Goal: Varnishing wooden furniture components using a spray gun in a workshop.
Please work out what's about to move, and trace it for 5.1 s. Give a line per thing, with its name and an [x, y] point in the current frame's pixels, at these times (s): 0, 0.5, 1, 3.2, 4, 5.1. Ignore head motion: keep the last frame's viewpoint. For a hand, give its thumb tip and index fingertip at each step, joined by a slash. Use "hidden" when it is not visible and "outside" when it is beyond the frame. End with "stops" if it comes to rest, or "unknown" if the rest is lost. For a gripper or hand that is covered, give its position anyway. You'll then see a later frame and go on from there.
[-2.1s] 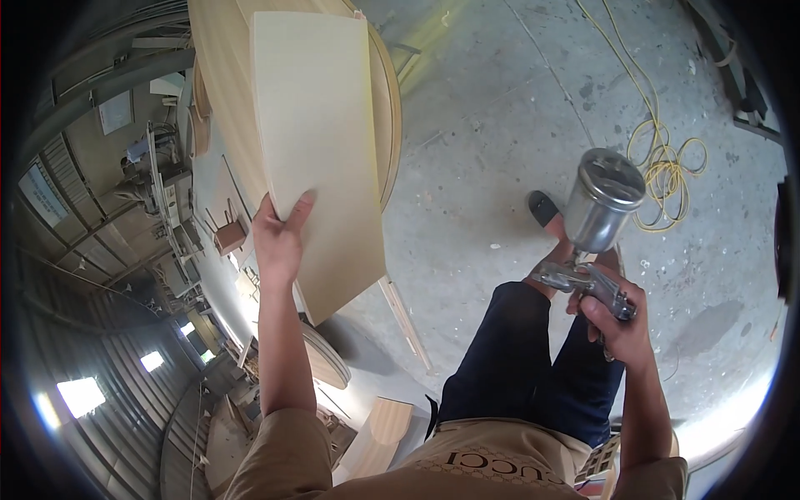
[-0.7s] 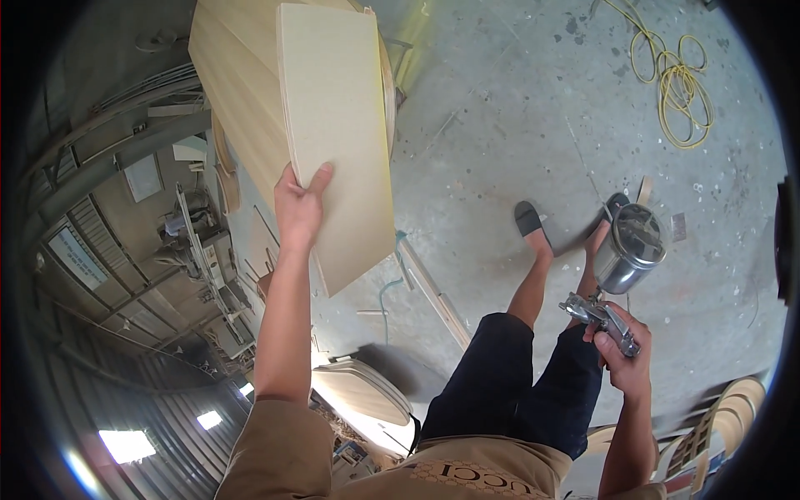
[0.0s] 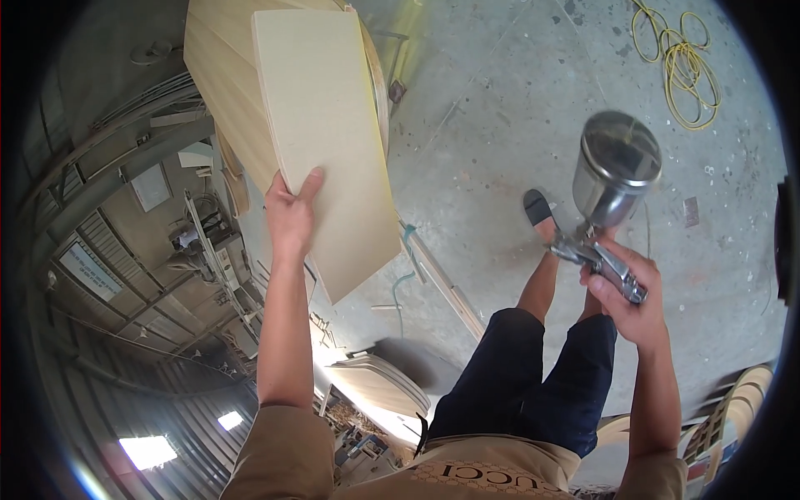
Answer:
metal spray gun with cup: [600, 222] [544, 130] [564, 73] [558, 102] [580, 55] [570, 109]
right hand: [590, 283]/[594, 245] [540, 195]/[540, 154] [549, 105]/[544, 79] [549, 144]/[547, 116] [563, 75]/[557, 69] [564, 155]/[558, 127]

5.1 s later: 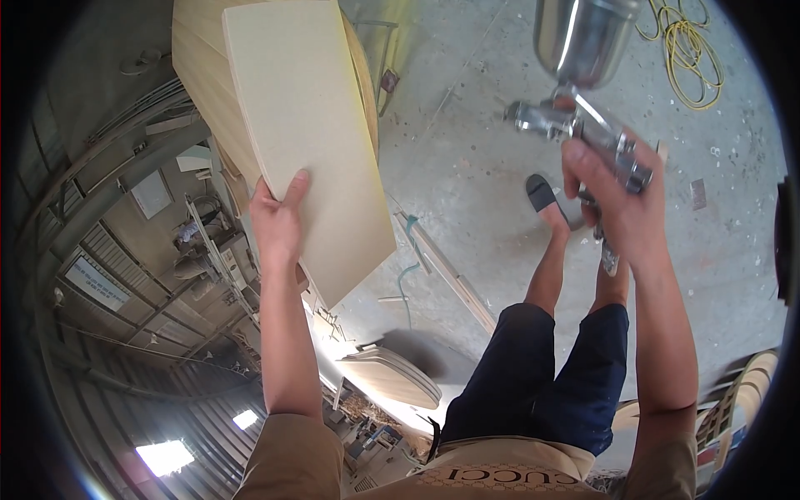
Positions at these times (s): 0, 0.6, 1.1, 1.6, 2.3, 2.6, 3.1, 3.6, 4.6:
rectangular wooden board: [310, 141] [289, 159] [318, 185] [316, 194] [314, 202] [314, 197] [316, 196] [312, 196] hidden
metal spray gun with cup: [571, 92] [601, 267] [551, 355] [510, 366] [495, 335] [491, 307] [481, 291] [486, 283] [494, 291]
left hand: [302, 171]/[293, 166] [278, 202]/[270, 190] [301, 217]/[293, 203] stops
right hand: [567, 146]/[559, 113] [588, 321]/[590, 284] [532, 390]/[541, 364] [492, 393]/[501, 375] [476, 364]/[486, 343] [470, 337]/[483, 314] [462, 322]/[474, 297] [465, 308]/[476, 281] [469, 322]/[482, 293]

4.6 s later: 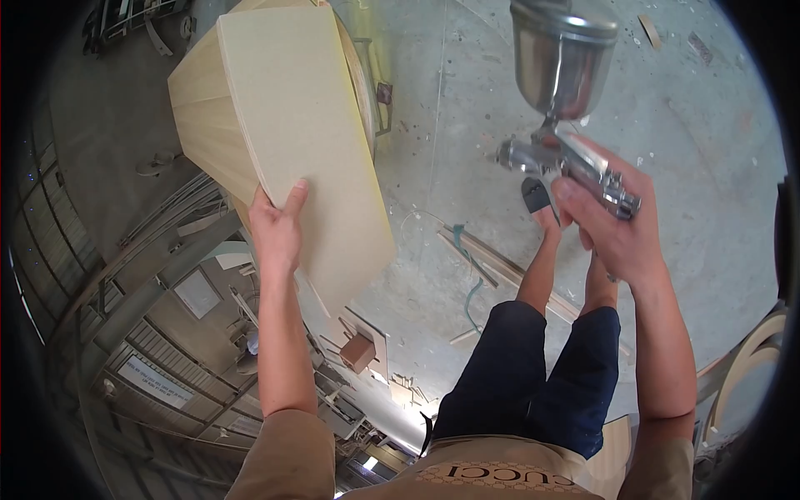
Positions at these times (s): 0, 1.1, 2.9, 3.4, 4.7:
rectangular wooden board: hidden [308, 154] hidden [310, 153] [322, 190]
metal spray gun with cup: [558, 121] [560, 115] [556, 139] [569, 88] [552, 319]
right hand: [553, 193]/[548, 146] [553, 175]/[549, 135] [556, 199]/[549, 160] [559, 138]/[551, 103] [536, 362]/[544, 329]

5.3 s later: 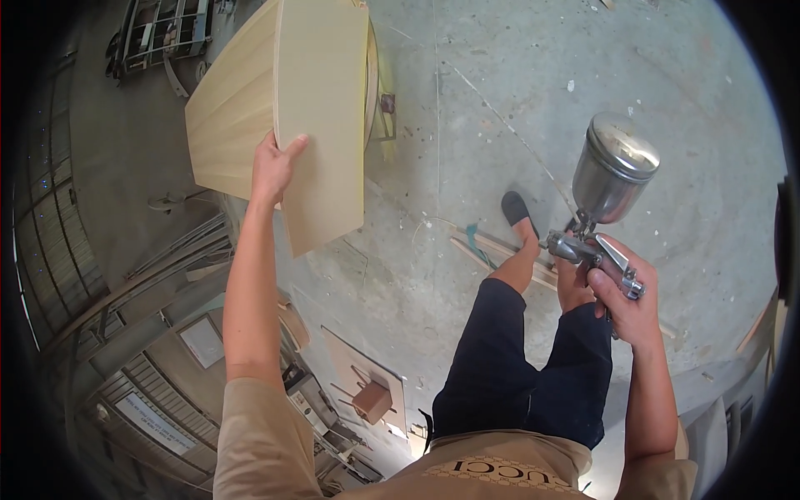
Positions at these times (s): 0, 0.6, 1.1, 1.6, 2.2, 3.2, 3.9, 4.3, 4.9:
metal spray gun with cup: [596, 217] [572, 194] [536, 163] [527, 62] [523, 106] [525, 114] [539, 60] [515, 129] [540, 56]
left hand: [304, 136]/[298, 130] [305, 140]/[301, 133] [308, 143]/[305, 137] [306, 148]/[301, 143] stops
right hand: [592, 273]/[589, 236] [565, 244]/[567, 214] [523, 217]/[529, 182] [523, 92]/[518, 73] [519, 144]/[516, 120] [520, 151]/[517, 129] [533, 81]/[528, 70] [513, 167]/[510, 143] [534, 78]/[530, 67]

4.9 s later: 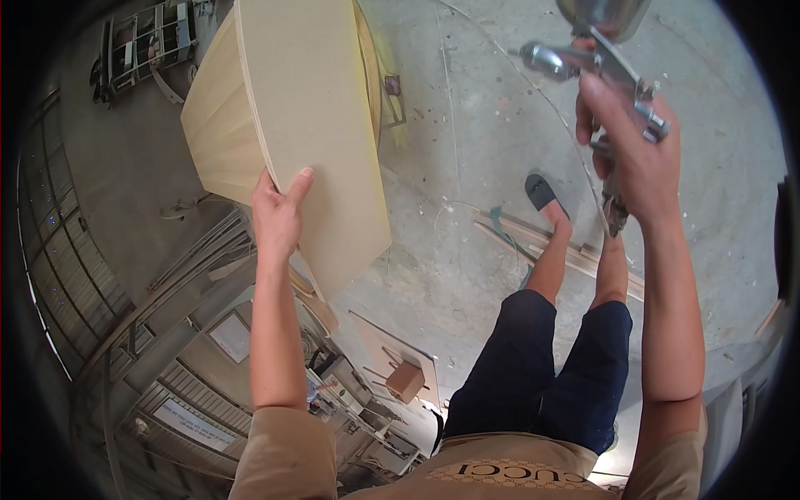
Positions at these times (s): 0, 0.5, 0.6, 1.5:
rectangular wooden board: [316, 135] [319, 143] [305, 147] [332, 269]
metal spray gun with cup: [594, 47] [553, 196] [578, 205] [657, 486]
left hand: [306, 168]/[299, 162] [302, 170]/[295, 160] [293, 181]/[287, 170] [334, 300]/[328, 284]
right hand: [591, 83]/[577, 59] [549, 251]/[547, 212] [572, 262]/[571, 222] [657, 492]/[674, 477]

